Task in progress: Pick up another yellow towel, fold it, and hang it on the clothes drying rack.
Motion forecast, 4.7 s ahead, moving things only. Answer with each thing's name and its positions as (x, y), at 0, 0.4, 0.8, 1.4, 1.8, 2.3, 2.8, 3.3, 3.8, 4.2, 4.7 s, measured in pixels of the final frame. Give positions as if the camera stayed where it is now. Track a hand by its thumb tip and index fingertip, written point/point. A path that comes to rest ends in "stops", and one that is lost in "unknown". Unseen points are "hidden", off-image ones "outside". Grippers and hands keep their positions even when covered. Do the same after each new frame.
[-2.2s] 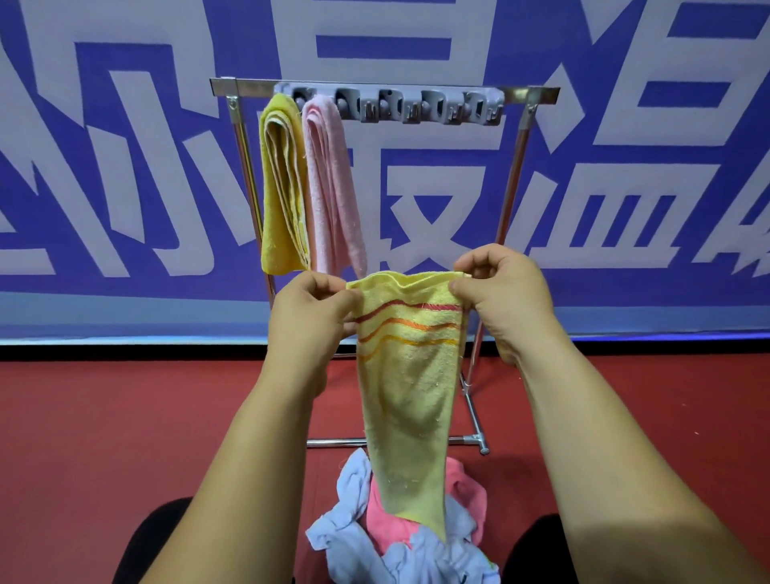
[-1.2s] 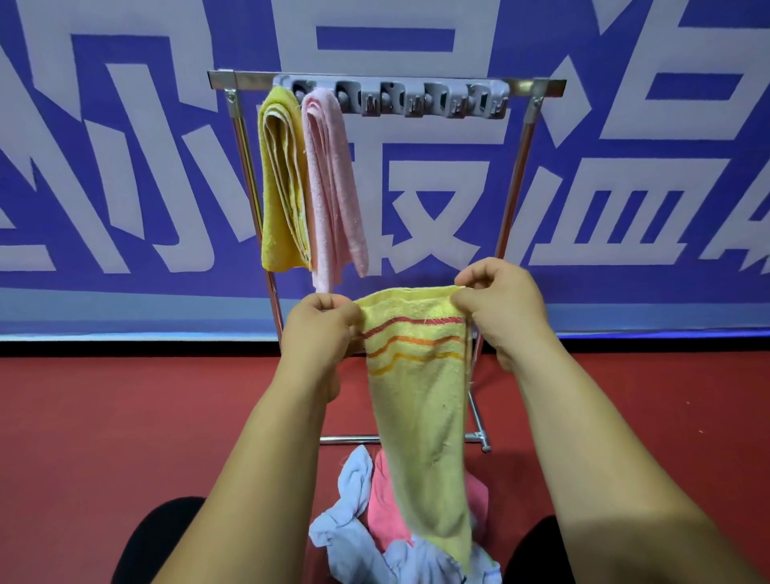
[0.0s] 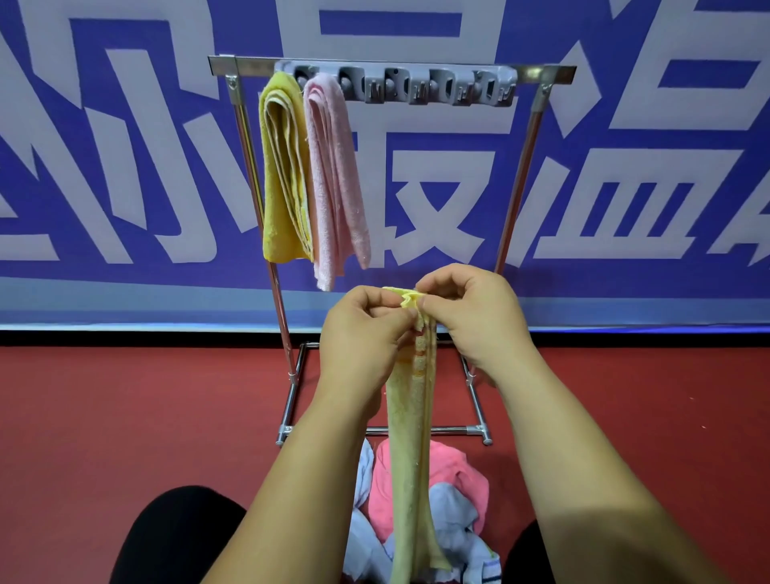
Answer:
pale yellow towel with red and orange stripes: (410, 427) (410, 413) (410, 383) (426, 409) (407, 387) (415, 334) (446, 319) (425, 428) (397, 424) (431, 362) (421, 346)
left hand: (414, 315)/(400, 307) (417, 320)/(411, 304) (395, 304)/(380, 280) (405, 286)/(402, 280) (387, 276)/(387, 269) (402, 292)/(399, 267) (423, 316)/(420, 304) (423, 380)/(417, 375) (387, 354)/(376, 351) (409, 340)/(406, 330) (427, 309)/(421, 302)
right hand: (424, 299)/(419, 289) (423, 308)/(417, 289) (431, 303)/(427, 276) (451, 283)/(450, 256) (431, 273)/(429, 250) (436, 209)/(443, 186) (485, 131)/(496, 105) (453, 384)/(443, 398) (420, 381)/(425, 355) (431, 295)/(442, 275) (458, 260)/(469, 243)

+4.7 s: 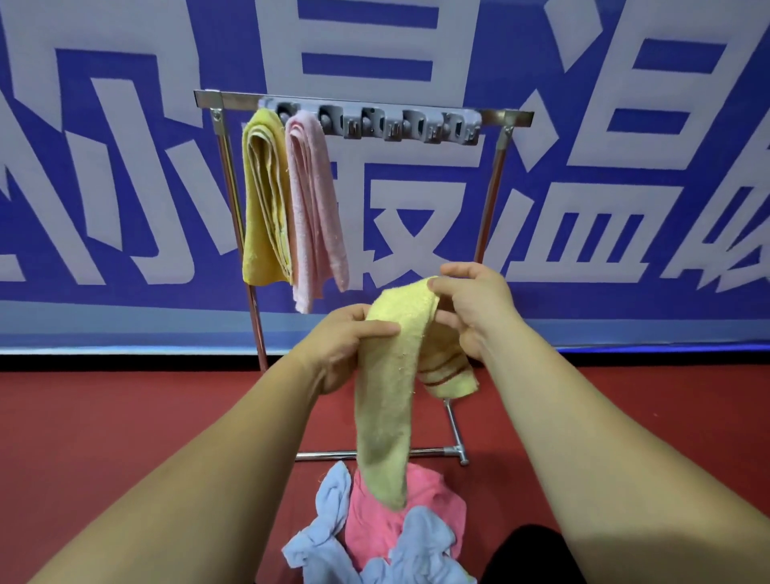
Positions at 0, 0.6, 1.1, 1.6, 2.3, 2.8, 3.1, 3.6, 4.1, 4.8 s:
pale yellow towel with red and orange stripes: (395, 367) (389, 345) (364, 336) (356, 275) (413, 242) (387, 234) (384, 239) (380, 223) (351, 195) (349, 226)
left hand: (400, 333)/(395, 326) (398, 276)/(402, 257) (357, 237)/(383, 214) (325, 189)/(345, 180) (385, 139)/(389, 137) (391, 118)/(400, 111) (372, 141)/(381, 138) (360, 138)/(374, 131) (336, 118)/(343, 114) (349, 132)/(346, 122)
right hand: (428, 287)/(438, 271) (457, 291)/(457, 293) (378, 221)/(366, 217) (371, 137)/(359, 112) (426, 115)/(419, 102) (404, 124)/(394, 123) (391, 132)/(385, 118) (385, 125)/(377, 115) (367, 113)/(364, 106) (366, 133)/(356, 131)

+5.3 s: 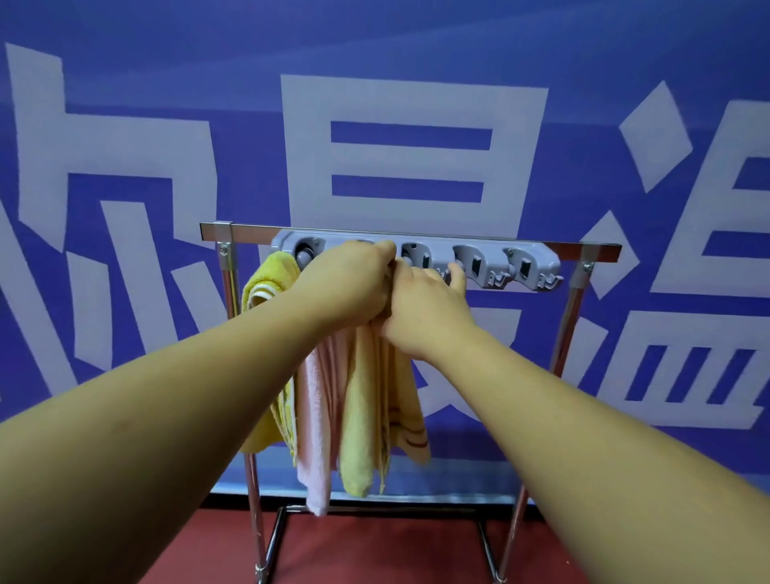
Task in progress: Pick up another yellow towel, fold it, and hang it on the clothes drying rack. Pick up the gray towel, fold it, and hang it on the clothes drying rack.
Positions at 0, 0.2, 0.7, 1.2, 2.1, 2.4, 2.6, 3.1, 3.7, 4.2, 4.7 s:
pale yellow towel with red and orange stripes: (375, 391) (376, 383) (381, 366) (386, 461) stops
left hand: (381, 274)/(377, 270) (374, 281)/(383, 272) (375, 268)/(390, 250) (385, 339)/(368, 286) outside outside outside outside outside outside outside
right hand: (382, 310)/(391, 279) (416, 291)/(399, 278) (432, 285)/(402, 272) (442, 328)/(461, 324) outside outside outside outside outside outside outside

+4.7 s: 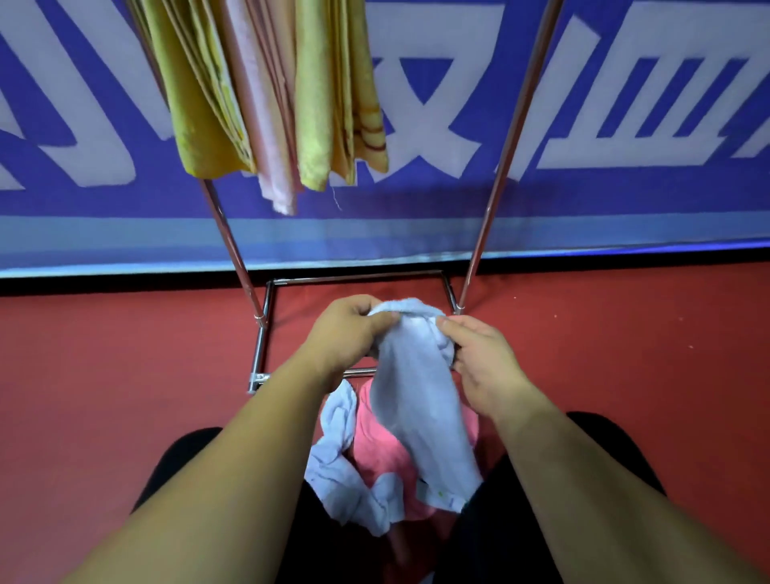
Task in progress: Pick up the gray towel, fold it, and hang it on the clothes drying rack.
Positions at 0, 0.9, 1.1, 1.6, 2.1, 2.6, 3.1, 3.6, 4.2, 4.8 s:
gray towel with black, blue and green stripes: (421, 397) (397, 362) (407, 363) (397, 362) (423, 304) (451, 190) (399, 258) (361, 114) (246, 43) (313, 150)
left hand: (398, 319)/(391, 327) (383, 276)/(389, 272) (382, 278)/(391, 264) (384, 255)/(384, 241) (441, 303)/(418, 289) (442, 213)/(420, 223) outside outside outside outside
right hand: (435, 326)/(434, 331) (433, 286)/(431, 274) (426, 287)/(429, 273) (398, 294)/(402, 304) (471, 215)/(457, 206) (523, 2)/(507, 18) (427, 176)/(451, 181) (416, 25)/(420, 51) outside outside

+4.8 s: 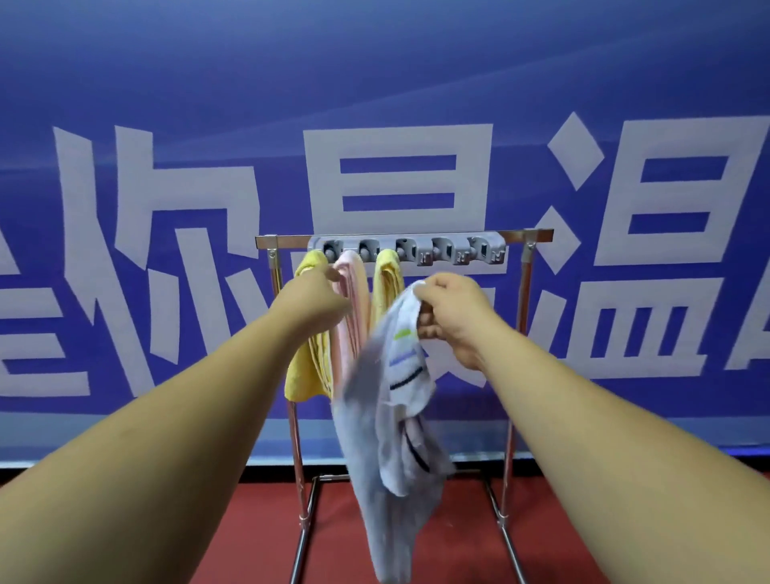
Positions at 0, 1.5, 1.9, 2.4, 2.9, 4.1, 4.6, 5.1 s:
gray towel with black, blue and green stripes: (387, 434) (432, 419) (427, 421) (425, 425) (432, 465) (396, 486) (386, 476) (388, 435)
left hand: (345, 308)/(347, 288) (426, 310)/(423, 303) (412, 283)/(410, 286) (400, 282)/(397, 288) (355, 319)/(356, 324) (415, 364)/(412, 365) (393, 326)/(398, 324) (361, 269)/(364, 268)
right hand: (419, 297)/(417, 299) (416, 295)/(422, 299) (424, 320)/(426, 316) (428, 338)/(435, 343) (509, 396)/(511, 403) (422, 375)/(408, 366) (392, 369)/(384, 359) (450, 402)/(476, 413)

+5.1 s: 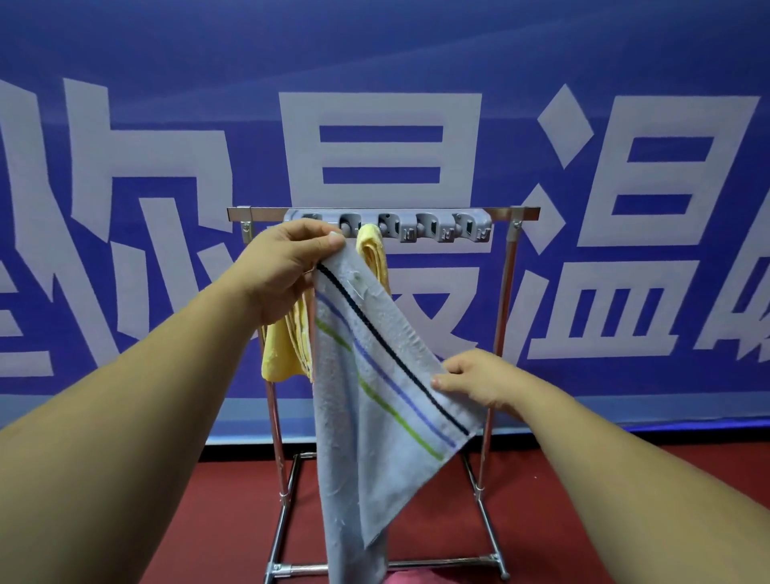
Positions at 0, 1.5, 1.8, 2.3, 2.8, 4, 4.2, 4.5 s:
gray towel with black, blue and green stripes: (367, 415) (416, 503) (419, 505) (429, 506) (432, 477) (416, 450) (414, 450) (408, 459)
left hand: (340, 241)/(343, 240) (412, 388)/(418, 381) (406, 390)/(416, 382) (390, 399)/(422, 363) (415, 406)/(401, 399) (358, 341)/(357, 334) (358, 345)/(354, 339) (361, 346)/(356, 343)
right hand: (432, 382)/(458, 393) (421, 379)/(427, 395) (414, 381)/(424, 385) (415, 373)/(422, 367) (458, 352)/(436, 336) (463, 335)/(455, 328) (459, 338)/(453, 333) (466, 347)/(460, 345)

